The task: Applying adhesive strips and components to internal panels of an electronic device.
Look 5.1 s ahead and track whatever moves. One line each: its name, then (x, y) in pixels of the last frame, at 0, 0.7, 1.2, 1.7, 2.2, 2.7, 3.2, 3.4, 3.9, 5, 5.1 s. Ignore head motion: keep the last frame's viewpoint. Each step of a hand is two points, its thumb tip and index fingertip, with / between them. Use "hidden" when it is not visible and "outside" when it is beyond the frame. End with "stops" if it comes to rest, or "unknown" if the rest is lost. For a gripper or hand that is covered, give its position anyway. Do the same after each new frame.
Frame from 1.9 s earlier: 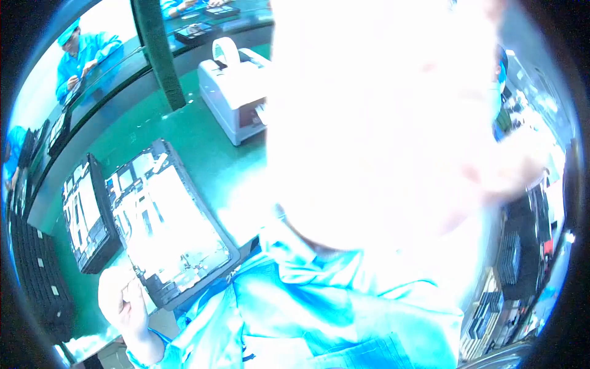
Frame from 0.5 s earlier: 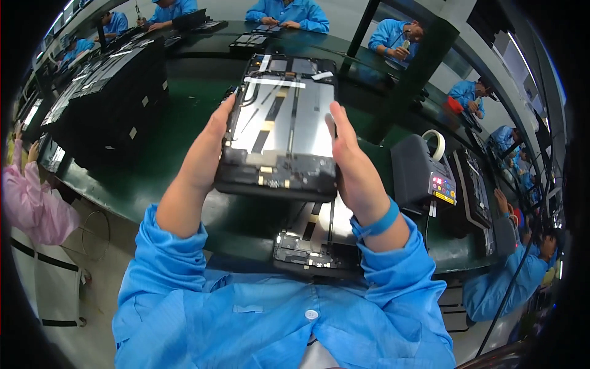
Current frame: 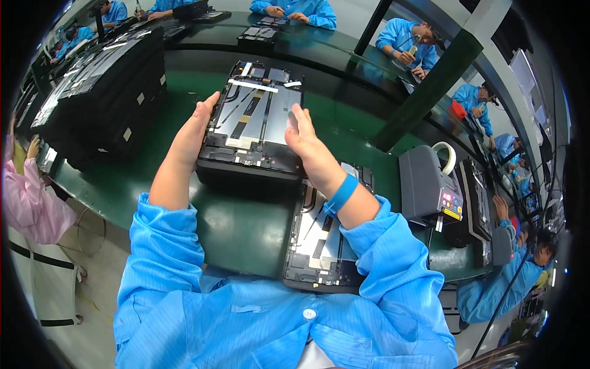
open tablet panel with flex cables: (254, 118) (241, 121) (245, 117) stops
short white tape strip: hidden hidden hidden hidden hidden hidden hidden hidden hidden (440, 223) (421, 229)
short white tape strip: hidden hidden hidden hidden hidden hidden hidden hidden hidden (445, 224) (429, 228)
left hand: (198, 96)/(223, 96) (180, 111)/(207, 108) (178, 107)/(204, 106) (116, 282)/(142, 286) (119, 339)/(140, 341) outside outside outside outside (289, 367)/(313, 346) (332, 312)/(338, 297)
right hand: (285, 127)/(293, 107) (255, 144)/(284, 121) (251, 151)/(279, 119) (309, 242)/(305, 193) (352, 285)/(353, 261) (360, 288)/(360, 268) (355, 290)/(355, 275) (355, 290)/(354, 276) (375, 280)/(377, 272) (439, 227)/(434, 227) (422, 236)/(415, 238)

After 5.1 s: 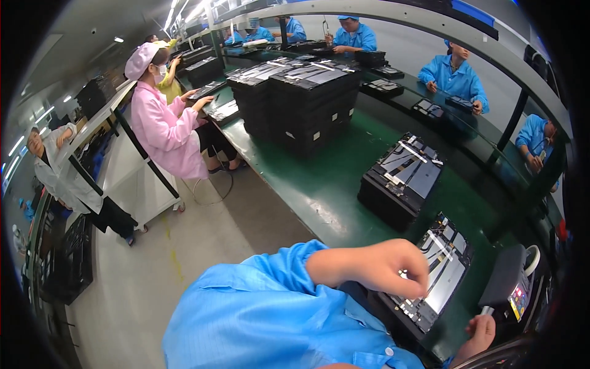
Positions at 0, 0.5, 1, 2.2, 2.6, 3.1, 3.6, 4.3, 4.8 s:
short white tape strip: (485, 311) hidden hidden (455, 309) (454, 313) (452, 314) (452, 315) (451, 314) (447, 314)
short white tape strip: (490, 313) hidden hidden (466, 314) (466, 318) (464, 320) (464, 321) (461, 321) (457, 321)
left hand: (414, 297)/(419, 296) (425, 317)/(423, 312) (442, 315)/(437, 313) outside outside outside outside unknown
right hand: (482, 317)/(477, 318) (435, 318)/(429, 321) (447, 324)/(447, 315) (454, 320)/(455, 315) (453, 322)/(455, 318) (450, 324)/(453, 319) (450, 325)/(452, 320) (446, 326)/(450, 321) (443, 328)/(448, 322)

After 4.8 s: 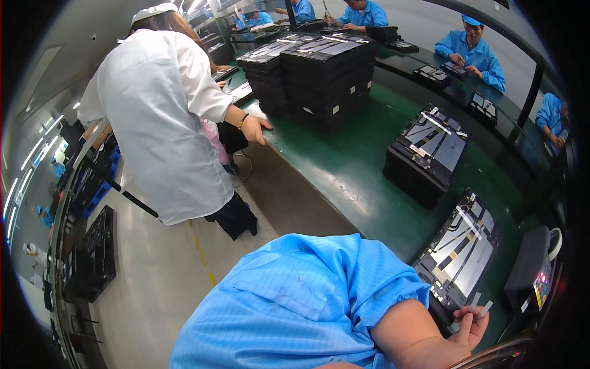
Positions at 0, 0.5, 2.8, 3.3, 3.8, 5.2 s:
stack of open tablet panels: (459, 250) (459, 250) (459, 250) (459, 250) (462, 256) (457, 275)
short white tape strip: (476, 300) (474, 304) (486, 306) (497, 304) (490, 284) (490, 219)
short white tape strip: (486, 308) (485, 312) (492, 312) (499, 317) (489, 299) (497, 231)
right hand: (471, 315)/(477, 309) (469, 316)/(475, 310) (476, 320)/(481, 310) (477, 322)/(491, 305) (470, 308)/(485, 289) (473, 255)/(489, 232)

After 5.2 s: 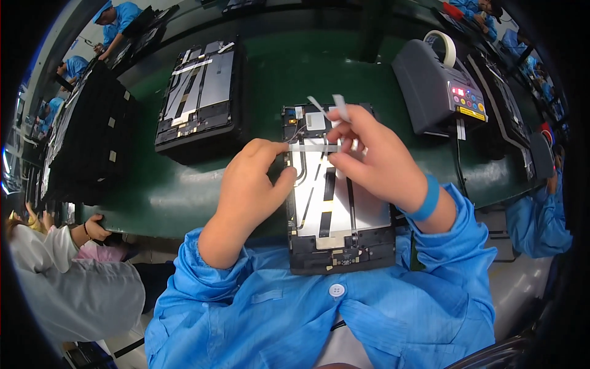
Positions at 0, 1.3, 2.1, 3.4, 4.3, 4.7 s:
short white tape strip: (316, 104) (282, 102) (277, 115) (291, 106) (297, 145) (296, 141)
short white tape strip: (341, 107) (290, 88) (284, 100) (297, 88) (279, 124) (292, 112)
left hand: (289, 172)/(284, 152) (290, 173)/(286, 142) (289, 173)/(288, 142) (291, 172)/(288, 134) (295, 173)/(294, 137) (294, 174)/(290, 139)
right hand: (335, 159)/(330, 118) (304, 124)/(297, 105) (302, 126)/(295, 112) (304, 128)/(305, 107) (294, 134)/(295, 128) (299, 129)/(300, 120)

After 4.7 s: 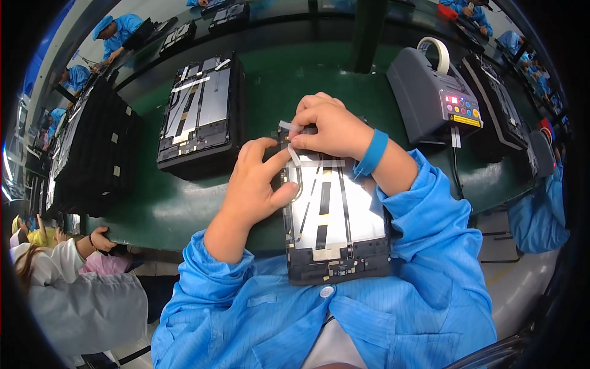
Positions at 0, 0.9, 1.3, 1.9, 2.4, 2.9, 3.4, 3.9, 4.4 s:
short white tape strip: (294, 155) (295, 133) stops
short white tape strip: (289, 126) (299, 105) (298, 115) (297, 118) (289, 111) (287, 115) (292, 112) (291, 119) (291, 120)
right hand: (296, 143)/(298, 134) (297, 121)/(302, 126) (294, 130)/(302, 136) (303, 130)/(309, 137) (302, 139)/(297, 125) (300, 142)/(294, 130) (304, 138)/(296, 131) (304, 145)/(297, 135) (304, 145)/(296, 134)

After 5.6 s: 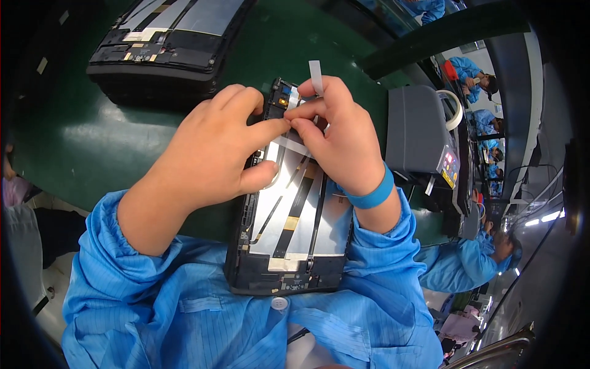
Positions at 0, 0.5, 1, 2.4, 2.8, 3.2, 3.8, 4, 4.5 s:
stack of open tablet panels: (297, 196) (297, 196) (297, 196) (297, 196) (300, 197) (285, 197) (277, 203) stops
short white tape strip: (316, 77) (320, 79) (357, 84) (349, 258) (372, 192) (344, 198) (386, 151) (365, 105) (345, 134)
left hand: (260, 165)/(278, 127) (259, 165)/(276, 121) (258, 167)/(273, 111) (332, 260)/(339, 258) (283, 120)/(287, 96) (298, 135)/(311, 97) (304, 167)/(326, 149) (305, 164)/(325, 148) (307, 145)/(324, 140)
right hand: (301, 120)/(305, 92) (313, 125)/(309, 98) (334, 121)/(334, 99) (353, 257)/(362, 244) (356, 225)/(365, 198) (307, 238)/(334, 198) (358, 190)/(374, 160) (338, 147)/(357, 118) (354, 146)/(355, 136)

